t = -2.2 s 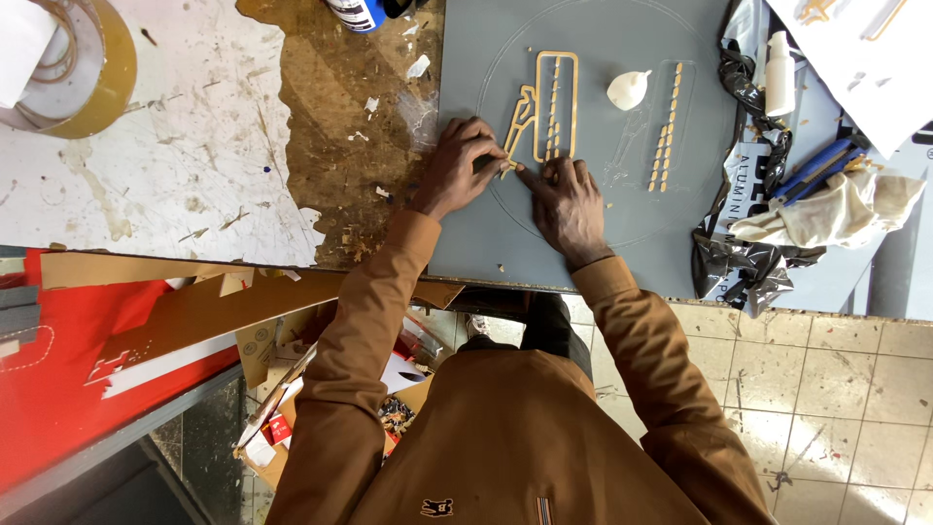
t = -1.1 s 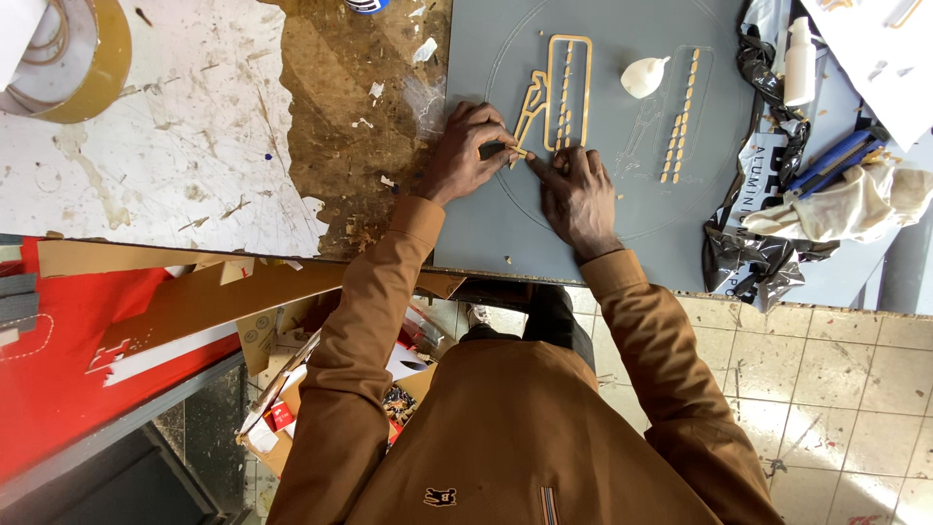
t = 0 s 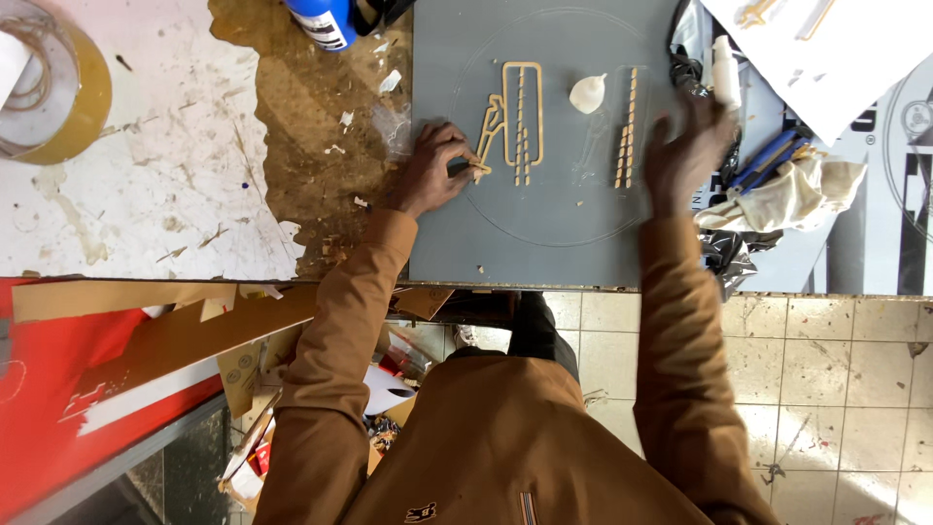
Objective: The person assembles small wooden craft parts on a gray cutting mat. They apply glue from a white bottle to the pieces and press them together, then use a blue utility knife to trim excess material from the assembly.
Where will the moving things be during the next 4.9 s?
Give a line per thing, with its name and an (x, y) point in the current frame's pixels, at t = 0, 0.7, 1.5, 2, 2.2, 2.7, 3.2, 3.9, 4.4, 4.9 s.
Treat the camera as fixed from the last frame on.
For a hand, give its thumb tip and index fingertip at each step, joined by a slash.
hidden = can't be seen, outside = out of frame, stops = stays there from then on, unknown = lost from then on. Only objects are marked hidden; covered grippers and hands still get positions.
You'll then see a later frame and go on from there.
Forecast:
white spray bottle with thin nozzle: (726, 79) (719, 113) (495, 197) (517, 188) (586, 166) (630, 174) stops
left hand: (480, 173)/(476, 165) (476, 169)/(473, 162) (479, 173)/(475, 162) (477, 171)/(474, 161) (477, 172)/(477, 160) (478, 171)/(477, 156) (474, 169)/(470, 146) (480, 166)/(463, 156) (476, 164)/(463, 149) (475, 161)/(464, 146)
right hand: (659, 113)/(670, 96) (724, 128)/(753, 83) (475, 204)/(492, 191) (498, 201)/(505, 185) (563, 170)/(578, 164) (506, 184)/(494, 171) (503, 197)/(481, 172) (508, 191)/(481, 165) (484, 207)/(475, 178) (456, 225)/(476, 174)

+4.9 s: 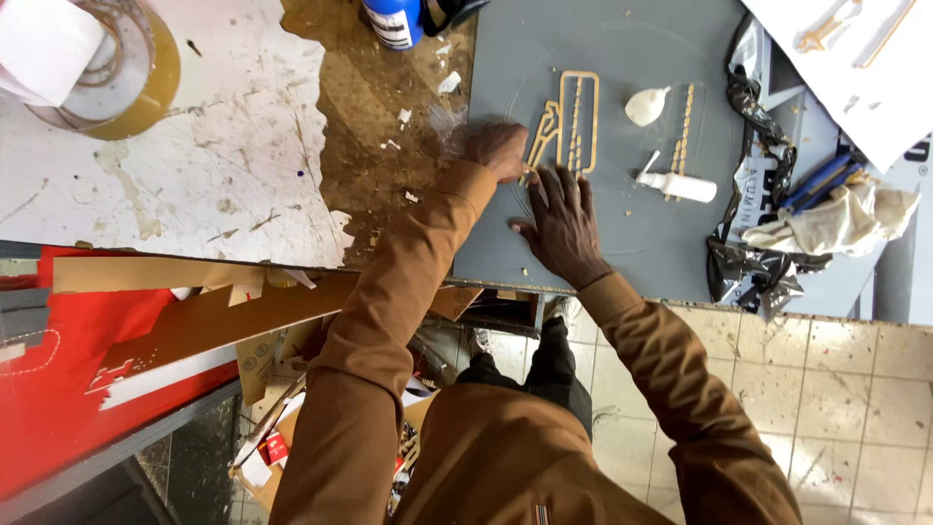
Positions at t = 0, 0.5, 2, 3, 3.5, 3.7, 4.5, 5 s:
white spray bottle with thin nozzle: (682, 187) (682, 187) (682, 187) (682, 187) (682, 187) (682, 187) (679, 193) (561, 150)
left hand: (528, 168)/(517, 152) (526, 172)/(515, 169) (512, 176)/(523, 173) (526, 134)/(534, 134) (551, 111)/(552, 109) (547, 117)/(551, 108) (538, 108)/(548, 96) (533, 114)/(543, 105)
right hand: (508, 228)/(532, 180) (506, 239)/(528, 187) (509, 237)/(531, 184) (514, 236)/(532, 184) (567, 167)/(563, 140) (562, 156)/(558, 140) (668, 194)/(686, 178) (537, 155)/(568, 138)

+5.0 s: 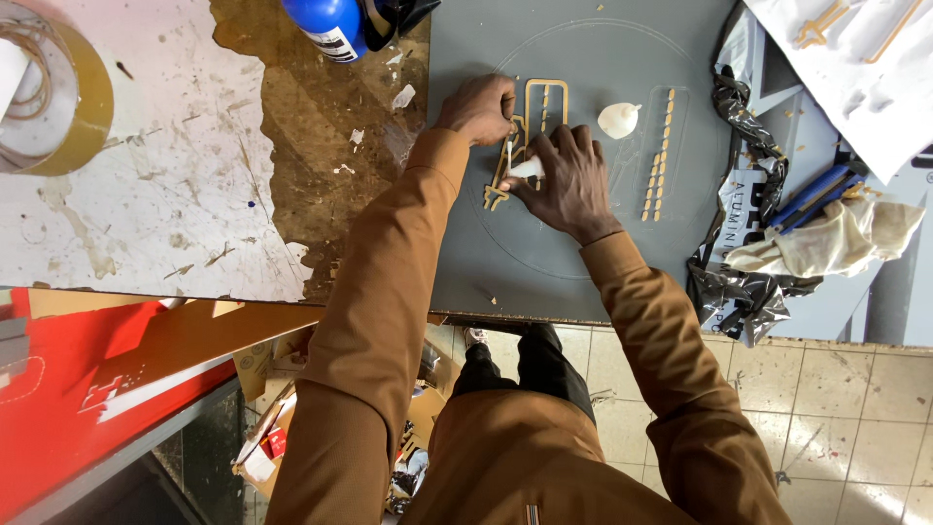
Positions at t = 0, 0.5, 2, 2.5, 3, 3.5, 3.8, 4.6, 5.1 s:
white spray bottle with thin nozzle: (529, 169) (537, 174) (534, 175) (673, 191) stops
left hand: (498, 127)/(508, 118) (499, 130)/(509, 121) (508, 132)/(507, 123) (499, 126)/(514, 119) (513, 126)/(517, 119) (564, 76)/(551, 70) (560, 89)/(543, 77) (556, 89)/(533, 90) (540, 84)/(523, 75)
right hand: (497, 185)/(535, 160) (506, 174)/(541, 169) (507, 184)/(546, 177) (621, 174)/(645, 161) (571, 164)/(563, 160) (569, 166)/(567, 145) (569, 166)/(568, 141) (553, 156)/(553, 123) (557, 149)/(556, 120)

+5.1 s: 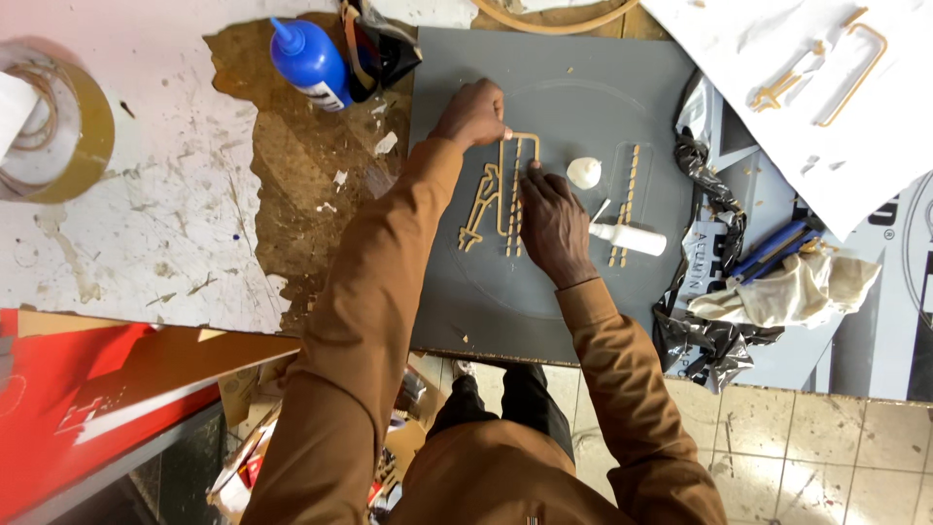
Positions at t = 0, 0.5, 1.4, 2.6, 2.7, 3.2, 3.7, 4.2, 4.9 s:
white spray bottle with thin nozzle: (634, 238) (634, 238) (526, 208) (528, 175) (531, 176) (636, 234) stops
left hand: (513, 135)/(497, 127) (533, 124)/(506, 124) (532, 138)/(516, 109) (533, 143)/(509, 109) (530, 140)/(507, 106) (537, 139)/(515, 111) (539, 142)/(515, 115) (522, 152)/(522, 140) (533, 208)/(535, 193)
right hand: (525, 197)/(525, 170) (521, 198)/(519, 174) (521, 222)/(515, 202) (507, 170)/(532, 178) (513, 172)/(534, 178) (578, 214)/(593, 208) (528, 201)/(537, 173) (532, 214)/(535, 188) (535, 250)/(527, 234)

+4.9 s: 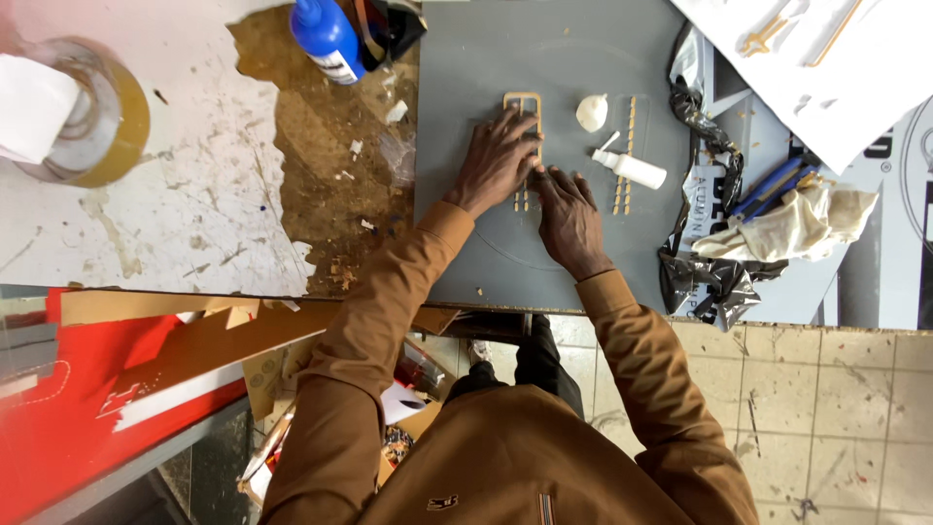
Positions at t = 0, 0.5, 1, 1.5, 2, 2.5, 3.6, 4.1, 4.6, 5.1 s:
white spray bottle with thin nozzle: (636, 169) (636, 169) (636, 169) (636, 169) (636, 169) (636, 169) (636, 169) (636, 169) (622, 176) (778, 156)
left hand: (540, 157)/(541, 143) (540, 158)/(542, 140) (540, 174)/(539, 144) (537, 145)/(534, 151) (533, 138)/(532, 149) (534, 122)/(533, 137) (497, 207)/(498, 221) (493, 277)/(505, 234) (557, 190)/(557, 167) (653, 130)/(628, 106)
right hand: (543, 195)/(534, 180) (551, 218)/(545, 208) (552, 233)/(552, 226) (559, 216)/(557, 213) (557, 212)/(557, 210) (538, 186)/(540, 171) (538, 193)/(534, 173) (469, 271)/(462, 242) (623, 199)/(643, 164) (781, 161)/(812, 128)

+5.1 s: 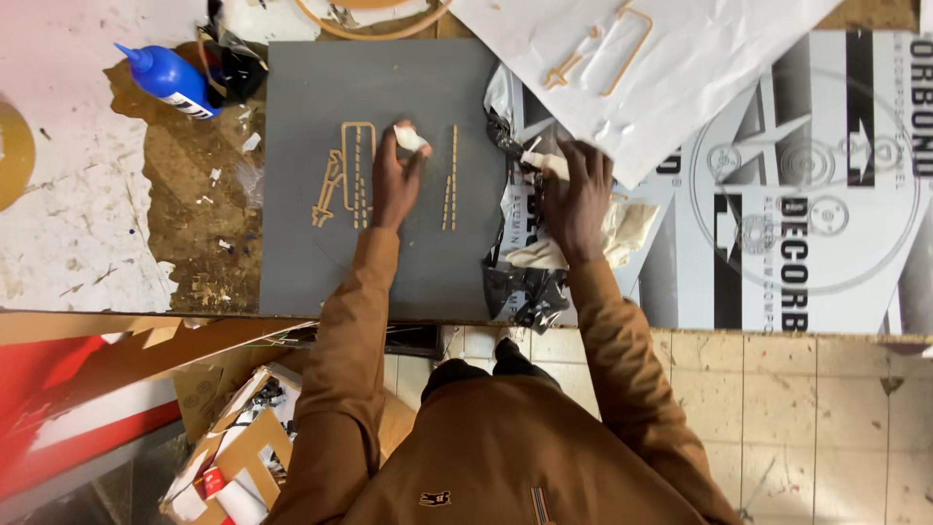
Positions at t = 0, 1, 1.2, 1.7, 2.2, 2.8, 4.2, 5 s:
small white glue squeeze bottle: (410, 140) (461, 235) (461, 242) (453, 248) (453, 247) (468, 236) (525, 230) (556, 182)
left hand: (434, 147)/(414, 126) (416, 285)/(414, 253) (404, 268)/(413, 258) (403, 243)/(403, 247) (410, 252)/(406, 253) (398, 282)/(401, 290) (462, 149)/(456, 115) (504, 227)/(536, 219)
right hand: (541, 169)/(553, 141) (439, 245)/(451, 218) (439, 250)/(452, 224) (432, 259)/(440, 233) (434, 263)/(440, 238) (452, 252)/(462, 229) (521, 235)/(523, 210) (541, 187)/(567, 163)

